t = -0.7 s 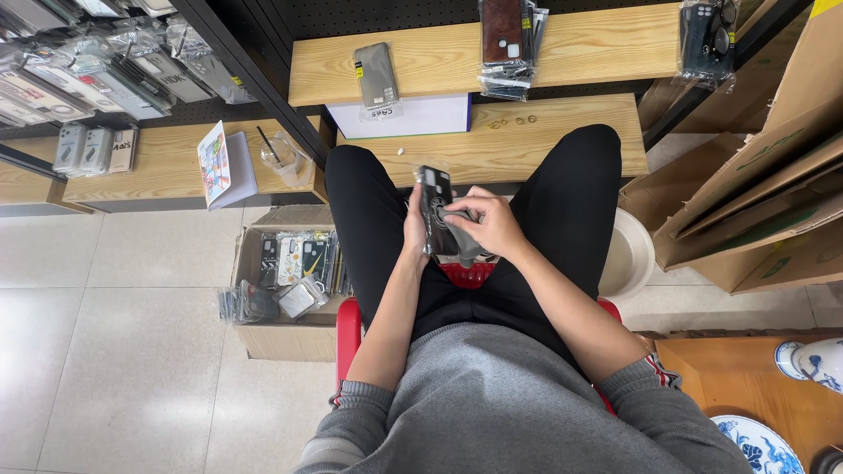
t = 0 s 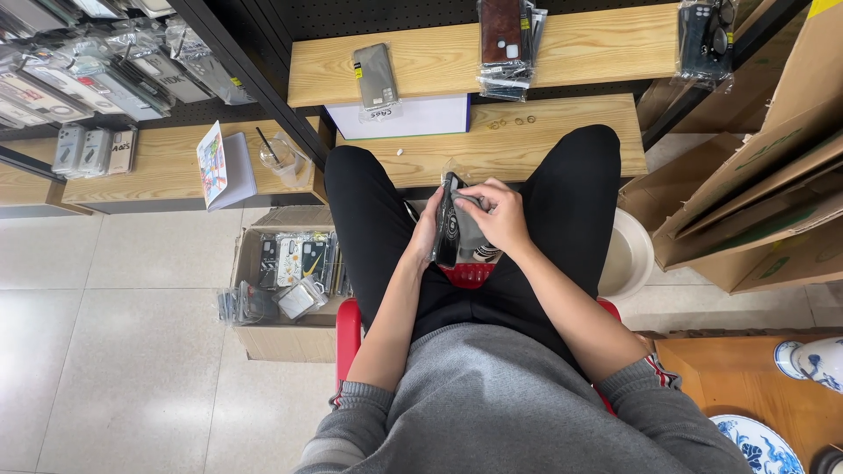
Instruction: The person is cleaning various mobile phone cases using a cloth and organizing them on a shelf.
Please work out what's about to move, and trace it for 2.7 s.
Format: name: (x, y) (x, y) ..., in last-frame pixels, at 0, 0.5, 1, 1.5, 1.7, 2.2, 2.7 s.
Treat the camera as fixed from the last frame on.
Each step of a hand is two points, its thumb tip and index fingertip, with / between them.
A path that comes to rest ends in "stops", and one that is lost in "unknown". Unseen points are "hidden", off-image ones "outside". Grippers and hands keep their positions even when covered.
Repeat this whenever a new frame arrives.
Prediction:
black phone case with round white logo in plastic wrap: (448, 220) (449, 217) (435, 208) (442, 210) (432, 206) stops
left hand: (444, 184)/(455, 184) (445, 184)/(459, 193) (416, 182)/(436, 185) (424, 183)/(440, 184) (413, 184)/(429, 185) (419, 188)/(434, 187) (408, 183)/(448, 188)
right hand: (460, 203)/(459, 192) (458, 205)/(458, 193) (458, 209)/(456, 197) (462, 197)/(467, 184) (455, 203)/(457, 189) (458, 202)/(463, 188) (451, 223)/(447, 211)

